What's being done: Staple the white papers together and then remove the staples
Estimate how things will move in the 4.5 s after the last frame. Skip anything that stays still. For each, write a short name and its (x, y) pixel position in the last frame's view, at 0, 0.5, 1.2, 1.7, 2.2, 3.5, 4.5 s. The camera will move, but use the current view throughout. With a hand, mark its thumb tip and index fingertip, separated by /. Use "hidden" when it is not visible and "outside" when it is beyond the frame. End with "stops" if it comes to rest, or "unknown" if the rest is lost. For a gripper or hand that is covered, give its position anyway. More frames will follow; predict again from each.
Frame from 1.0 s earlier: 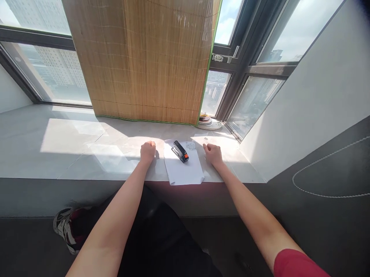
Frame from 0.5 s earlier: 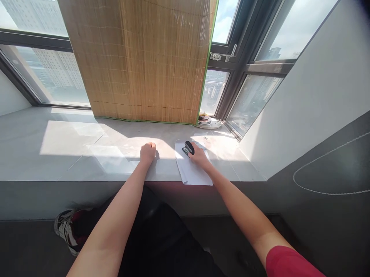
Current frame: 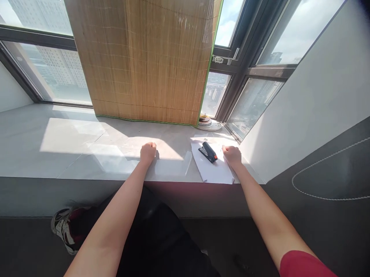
black stapler with orange end: (209, 152) (209, 152) (180, 153) (157, 153) (153, 153) (165, 148) (183, 149)
stack of white papers: (213, 163) (213, 163) (182, 165) (158, 166) (155, 165) (168, 165) (185, 164)
left hand: (153, 145)/(153, 150) (153, 145)/(153, 151) (151, 138)/(151, 145) (123, 146)/(128, 146) (123, 146)/(125, 150) (124, 145)/(125, 149) (172, 161)/(171, 153)

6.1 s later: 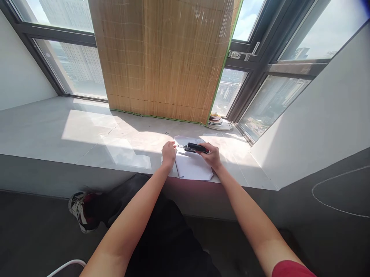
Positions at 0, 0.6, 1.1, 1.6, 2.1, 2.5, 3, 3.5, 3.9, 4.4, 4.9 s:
strip of metal staples: hidden hidden (174, 146) (170, 140) (184, 141) (212, 128) (209, 136) hidden hidden hidden hidden
left hand: (173, 144)/(175, 143) (173, 143)/(176, 142) (172, 145)/(174, 144) (174, 140)/(172, 138) (187, 143)/(181, 141) (164, 132)/(168, 137) (162, 132)/(164, 135) (168, 136)/(167, 135) (165, 136)/(168, 133) (174, 137)/(176, 135) (177, 141)/(179, 142)
right hand: (196, 149)/(197, 146) (195, 149)/(192, 146) (197, 148)/(198, 144) (195, 150)/(198, 147) (187, 145)/(186, 148) (216, 127)/(214, 129) (215, 141)/(213, 138) (214, 146)/(210, 145) (214, 146)/(211, 144) (214, 146)/(211, 145) (209, 145)/(207, 146)

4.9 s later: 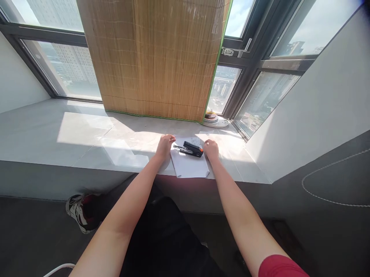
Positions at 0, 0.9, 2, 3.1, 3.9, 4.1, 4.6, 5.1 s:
black stapler with orange end: (192, 149) (189, 148) (189, 154) (208, 143) (202, 146) stops
stack of white papers: (190, 158) (190, 158) (190, 158) (182, 155) (180, 149) (178, 155) (177, 151) (183, 158)
left hand: (173, 139)/(175, 141) (180, 146)/(181, 148) (184, 156)/(185, 148) (164, 141)/(165, 141) (164, 141)/(163, 140) (166, 143)/(163, 144) (166, 138)/(167, 138) (170, 144)/(170, 142)
right hand: (205, 143)/(203, 144) (189, 152)/(188, 144) (188, 159)/(186, 152) (210, 145)/(209, 140) (204, 148)/(201, 142) stops

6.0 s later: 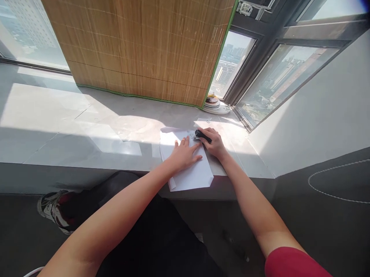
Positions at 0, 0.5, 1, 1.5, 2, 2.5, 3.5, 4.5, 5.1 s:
black stapler with orange end: (202, 136) (198, 136) (197, 136) (196, 137) (198, 133) (196, 134) (198, 133) (210, 133) (210, 130)
right hand: (201, 137)/(196, 128) (201, 136)/(194, 129) (200, 136)/(193, 130) (198, 137)/(191, 133) (201, 135)/(195, 128) (200, 136)/(193, 128) (199, 135)/(192, 128) (211, 135)/(211, 130) (211, 131)/(211, 126)

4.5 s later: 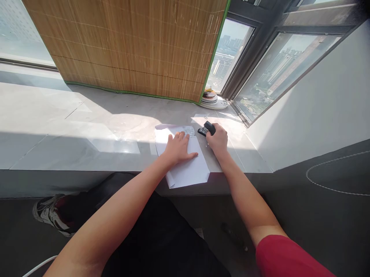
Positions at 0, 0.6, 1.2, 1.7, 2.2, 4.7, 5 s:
black stapler with orange end: (208, 129) (207, 126) (169, 131) (172, 135) (167, 131) (128, 129) (128, 129)
stack of white papers: (182, 157) (182, 156) (180, 155) (180, 155) (177, 155) (136, 147) (136, 147)
left hand: (198, 154)/(190, 136) (192, 138)/(183, 125) (150, 119)/(152, 123) (144, 119)/(147, 125) (146, 121)/(148, 127) (185, 138)/(182, 144) (200, 159)/(196, 163)
right hand: (209, 132)/(209, 126) (209, 128)/(209, 122) (165, 132)/(169, 130) (211, 131)/(209, 136) (164, 136)/(163, 129) (169, 113)/(170, 122) (199, 125)/(200, 128)

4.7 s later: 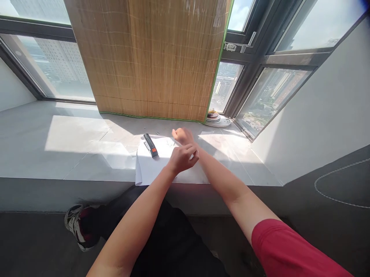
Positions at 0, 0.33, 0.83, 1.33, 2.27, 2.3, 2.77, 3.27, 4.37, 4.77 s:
black stapler with orange end: (150, 146) (150, 146) (150, 144) (167, 143) (191, 150) (191, 151) (191, 153) (191, 153) (191, 155) (179, 158)
stack of white papers: (155, 161) (155, 161) (156, 162) (173, 161) (188, 159) stops
left hand: (195, 152)/(193, 158) (210, 171)/(206, 175) (214, 217)/(209, 216) (214, 225)/(203, 211) unknown
right hand: (180, 133)/(181, 139) (206, 141)/(207, 144) (148, 149)/(151, 141) (168, 149)/(170, 151) (194, 152)/(192, 148) (195, 153)/(193, 149) (198, 156)/(197, 145) (203, 160)/(199, 149) (193, 157)/(191, 150) (188, 159)/(183, 154)

